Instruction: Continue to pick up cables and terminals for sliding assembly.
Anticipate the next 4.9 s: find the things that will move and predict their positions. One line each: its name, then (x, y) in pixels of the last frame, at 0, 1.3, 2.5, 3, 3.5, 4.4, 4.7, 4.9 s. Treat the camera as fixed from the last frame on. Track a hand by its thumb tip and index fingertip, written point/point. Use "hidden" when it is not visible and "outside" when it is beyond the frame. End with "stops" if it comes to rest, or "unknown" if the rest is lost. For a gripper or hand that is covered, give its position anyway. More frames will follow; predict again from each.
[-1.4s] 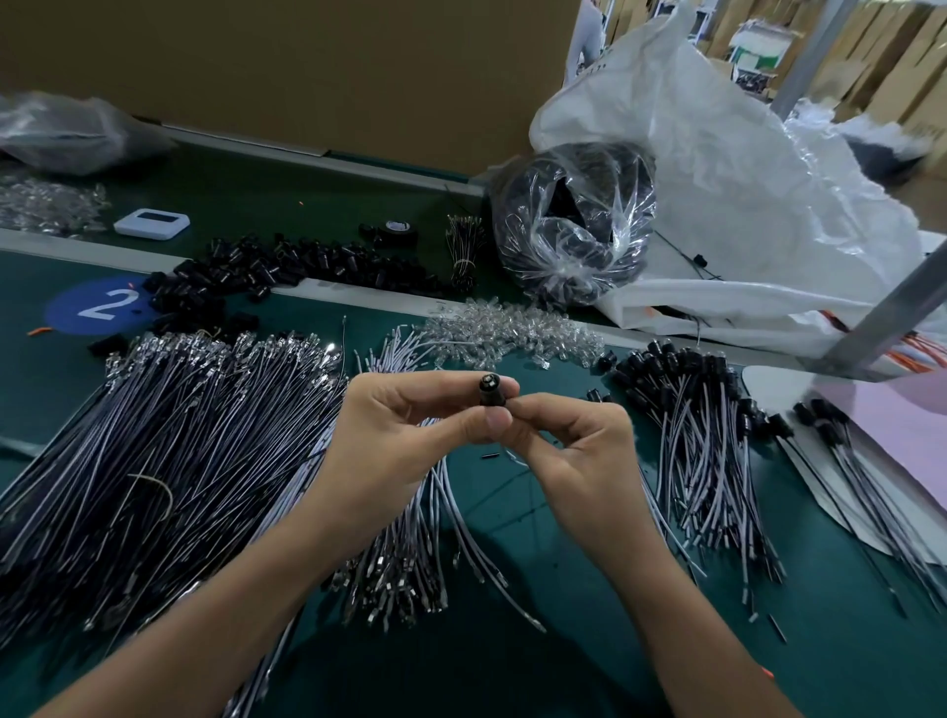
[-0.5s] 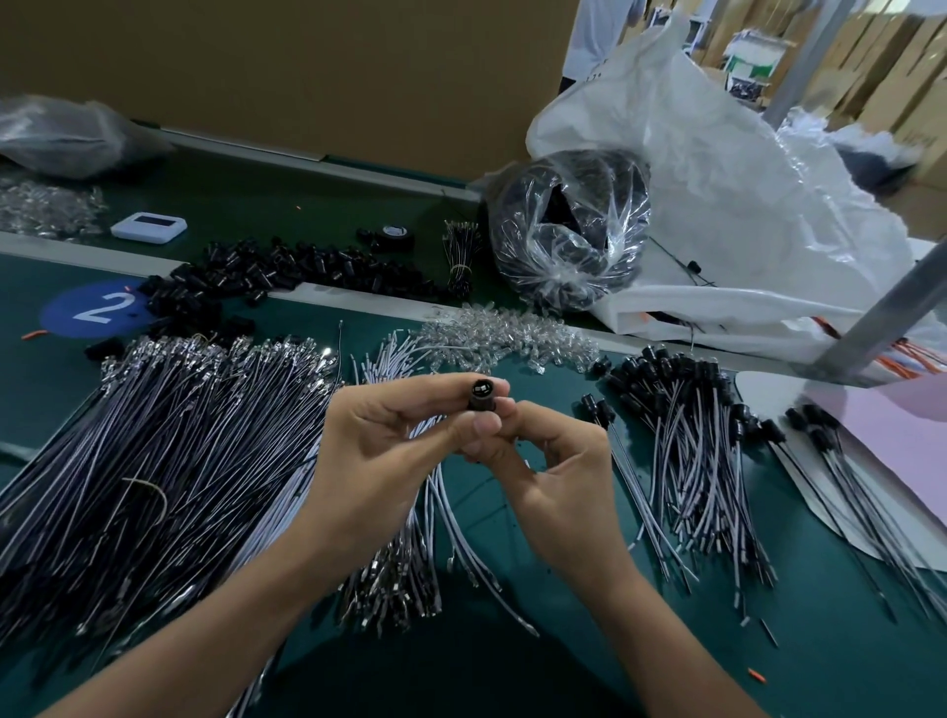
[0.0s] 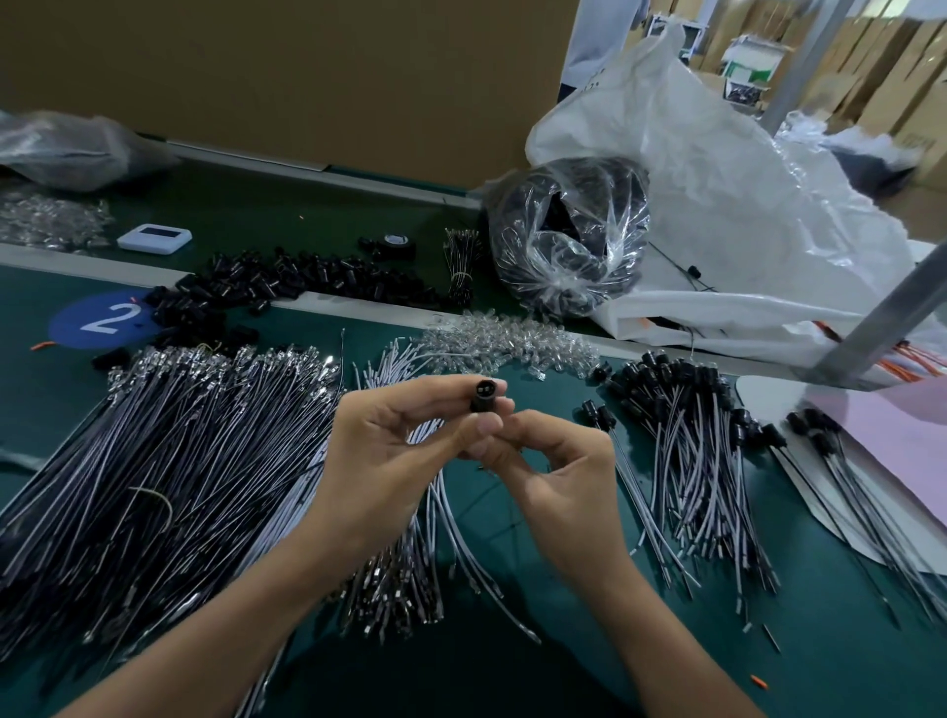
black socket with gray-white cable: (484, 395) (472, 379) (470, 386) (472, 391) (474, 404) (481, 415) (435, 361) (442, 359)
small clear bulb: hidden hidden (507, 352) (492, 380) (494, 394) hidden hidden hidden
left hand: (506, 422)/(504, 372) (498, 401)/(490, 362) (477, 414)/(480, 372) (477, 418)/(481, 375) (479, 423)/(482, 380) (490, 431)/(496, 387) (454, 376)/(453, 359) (456, 372)/(464, 362)
right hand: (465, 438)/(465, 438) (471, 424)/(467, 414) (516, 342)/(518, 336) (496, 373)/(497, 373) (497, 386)/(499, 389) (493, 402)/(498, 407) (436, 423)/(464, 399) (425, 428)/(416, 437)

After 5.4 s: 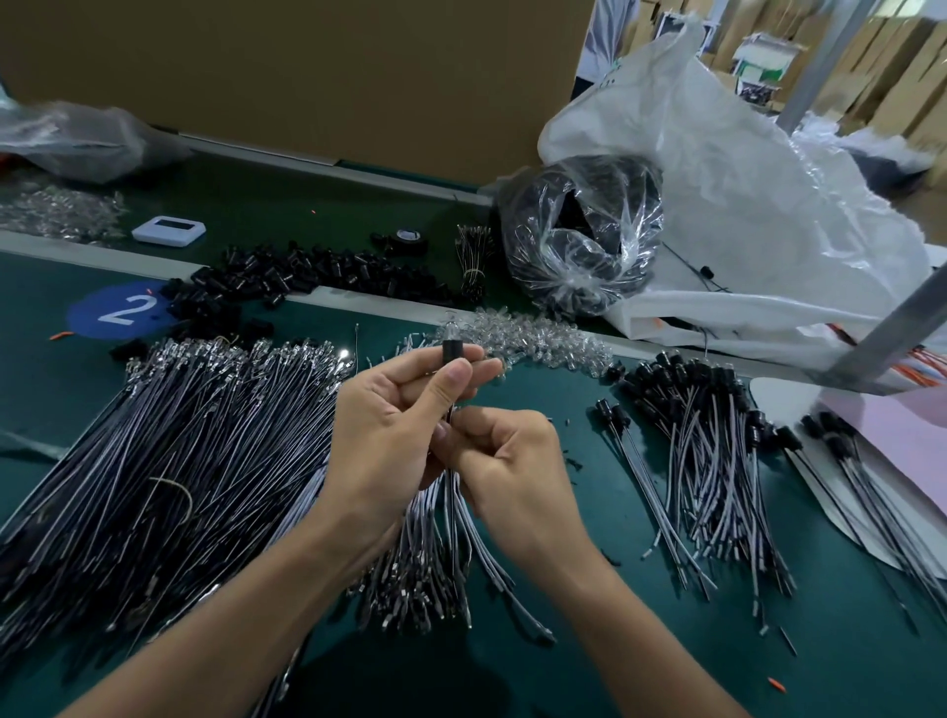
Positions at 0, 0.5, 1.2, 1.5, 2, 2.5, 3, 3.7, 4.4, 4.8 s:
black socket with gray-white cable: (451, 352) (459, 358) (423, 332) (425, 334) (435, 354) (460, 380) (455, 376) (490, 409) (494, 410) (512, 433)
thin black cable: hidden hidden (459, 437) (464, 489) (542, 487) (481, 406) (569, 552) (506, 554) stops
left hand: (466, 366)/(481, 352) (469, 368)/(487, 360) (434, 343)/(456, 339) (435, 350)/(454, 345) (439, 360)/(465, 365) (453, 374)/(479, 380) (458, 373)/(477, 385) (501, 396)/(516, 420) (503, 422)/(526, 423) (505, 421)/(525, 449)
right hand: (426, 423)/(452, 475) (429, 448)/(434, 488) (437, 450)/(415, 472) (452, 436)/(422, 464) (508, 403)/(504, 427) (486, 414)/(496, 452) (521, 409)/(526, 447) (504, 407)/(508, 406) (518, 449)/(481, 377) (507, 435)/(508, 423)

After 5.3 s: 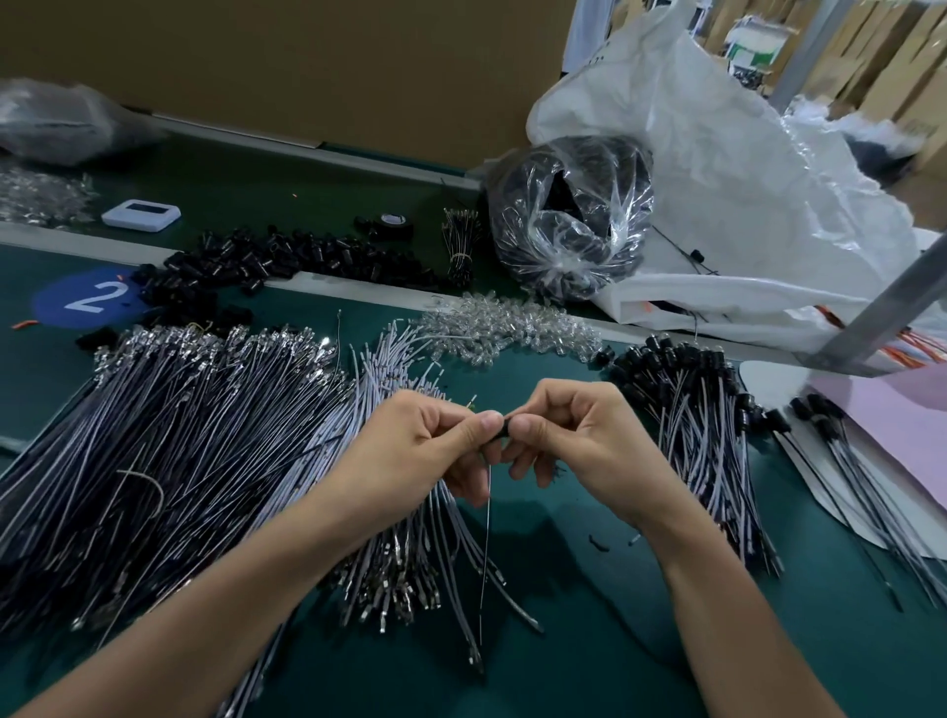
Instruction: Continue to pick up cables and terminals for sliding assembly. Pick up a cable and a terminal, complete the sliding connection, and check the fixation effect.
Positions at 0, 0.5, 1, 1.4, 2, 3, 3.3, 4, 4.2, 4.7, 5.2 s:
black socket with gray-white cable: (500, 428) (468, 391) (496, 399) (493, 402) (492, 410) (459, 360) (429, 344) (474, 402) (469, 400) (459, 366) (465, 368)
thin black cable: (485, 551) (485, 551) (485, 551) (485, 551) (485, 551) (485, 551) (485, 551) (730, 271) (732, 226) hidden hidden
small clear bulb: hidden (573, 391) hidden hidden hidden hidden hidden (534, 434) stops
left hand: (504, 418)/(507, 464) (461, 375)/(469, 429) (493, 404)/(510, 418) (493, 405)/(514, 416) (494, 414)/(502, 417) (456, 360)/(487, 366) (424, 341)/(454, 352) (472, 393)/(483, 399) (468, 388)/(481, 400) (456, 360)/(476, 377) (459, 368)/(482, 382)
right hand: (505, 421)/(513, 434) (566, 396)/(575, 397) (485, 421)/(476, 373) (488, 417)/(479, 367) (497, 429)/(467, 387) (468, 388)/(447, 419) (466, 486)/(512, 505) (723, 285)/(728, 273) (753, 237)/(747, 237) (432, 423)/(436, 459) (466, 399)/(450, 428)

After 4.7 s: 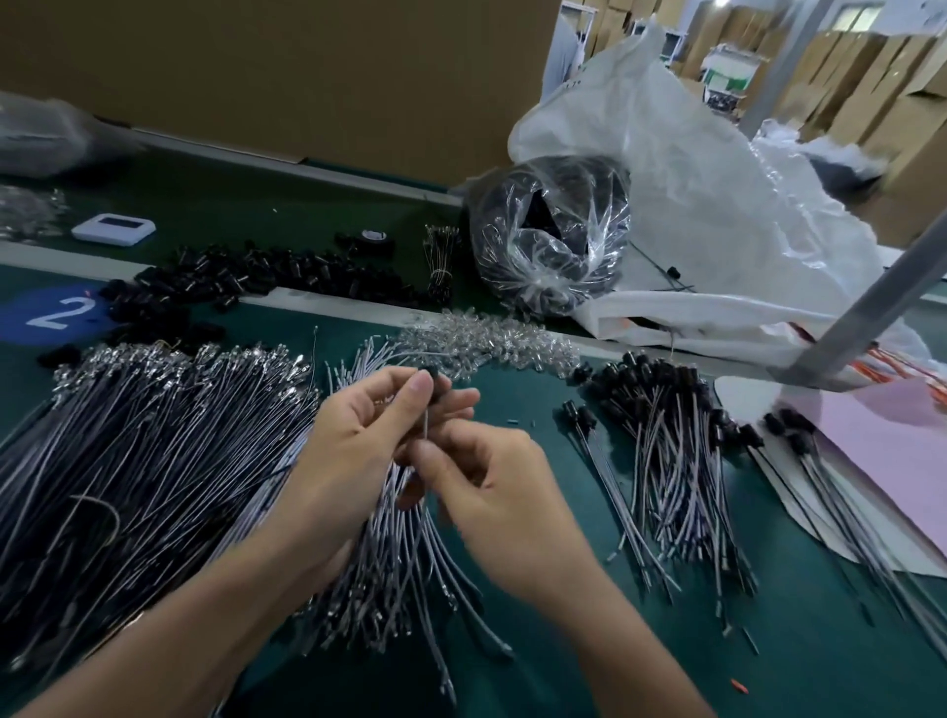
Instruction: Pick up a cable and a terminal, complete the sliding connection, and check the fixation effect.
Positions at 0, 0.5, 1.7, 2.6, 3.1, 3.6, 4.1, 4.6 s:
black socket with gray-white cable: (431, 385) (437, 388) (448, 389) (451, 416) (500, 415) (509, 434) (487, 494) (477, 436)
left hand: (427, 380)/(449, 396) (430, 388)/(454, 401) (441, 390)/(480, 398) (448, 408)/(492, 414) (448, 401)/(480, 427) (377, 355)/(415, 362) (395, 377)/(434, 384) (474, 454)/(474, 419)
right hand: (403, 444)/(407, 480) (439, 418)/(422, 448) (445, 418)/(437, 453) (463, 432)/(458, 381) (488, 417)/(486, 395) (511, 423)/(507, 418) (477, 474)/(473, 475) (476, 445)/(477, 414)

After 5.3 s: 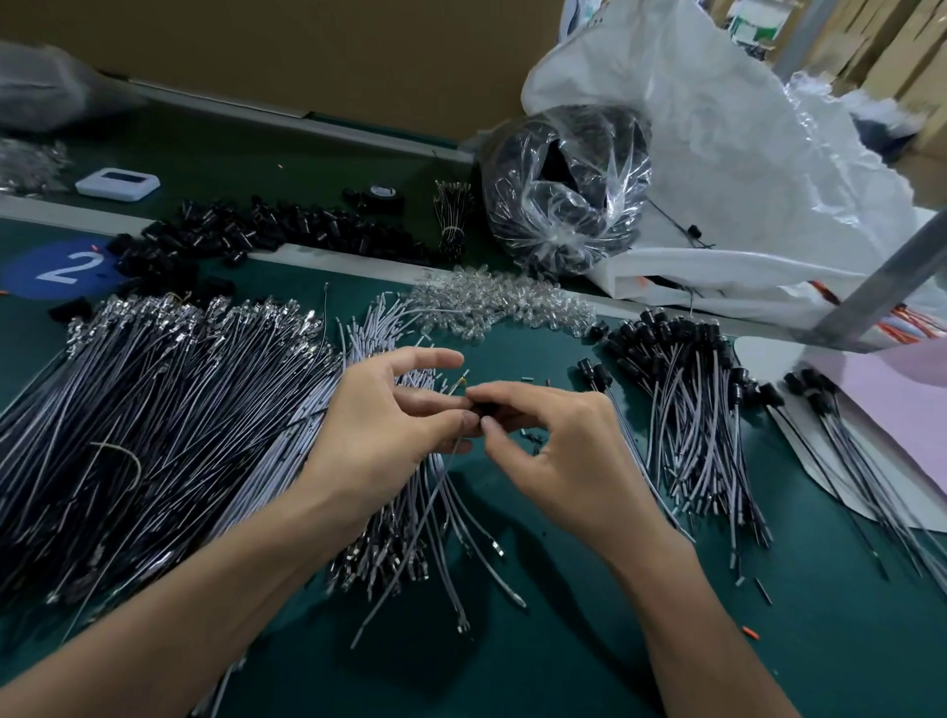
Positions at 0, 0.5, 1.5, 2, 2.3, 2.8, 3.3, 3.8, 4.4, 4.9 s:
black socket with gray-white cable: (482, 410) (488, 404) (487, 376) (487, 385) (480, 378) (494, 372) (495, 372) (485, 367) (467, 411) (472, 448)
left hand: (478, 425)/(466, 361) (478, 418)/(468, 360) (501, 395)/(498, 360) (490, 396)/(496, 374) (478, 376)/(477, 349) (495, 352)/(508, 377) (491, 352)/(515, 366) (466, 357)/(476, 357) (474, 408)/(472, 393) (480, 460)/(495, 436)
right hand: (486, 418)/(467, 386) (483, 411)/(471, 382) (532, 377)/(562, 391) (516, 437)/(519, 431) (501, 414)/(493, 361) (490, 384)/(493, 361) (493, 385)/(500, 356) (522, 374)/(506, 341) (547, 399)/(518, 380) (505, 396)/(510, 403)

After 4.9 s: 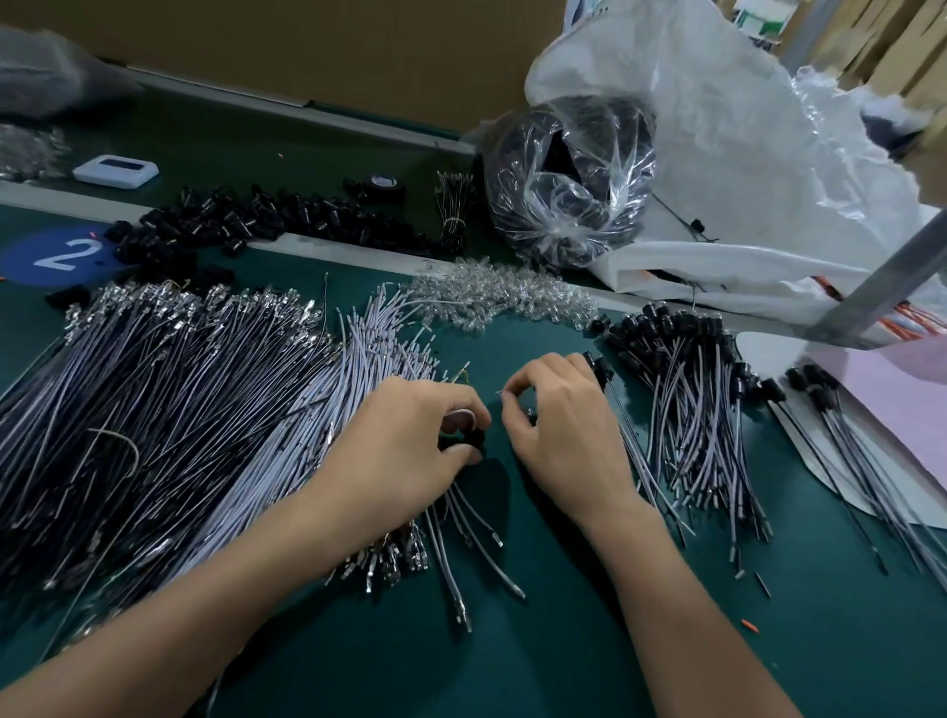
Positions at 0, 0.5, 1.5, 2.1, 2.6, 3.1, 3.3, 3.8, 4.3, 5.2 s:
black socket with gray-white cable: (472, 440) (478, 404) (495, 376) (504, 381) (502, 389) (501, 373) (507, 386) (506, 394) (505, 398) (501, 386)
left hand: (481, 452)/(496, 428) (487, 422)/(487, 397) (503, 394)/(519, 353) (506, 399)/(518, 359) (500, 396)/(508, 355) (500, 387)/(507, 342) (498, 397)/(509, 351) (497, 397)/(505, 360) (498, 399)/(505, 372) (497, 391)/(507, 354)
right hand: (506, 389)/(511, 395) (506, 395)/(494, 388) (524, 367)/(523, 369) (523, 394)/(518, 388) (508, 389)/(509, 388) (521, 393)/(505, 384) (524, 406)/(509, 397) (515, 410)/(501, 400) (512, 412)/(499, 403) (507, 390)/(503, 385)

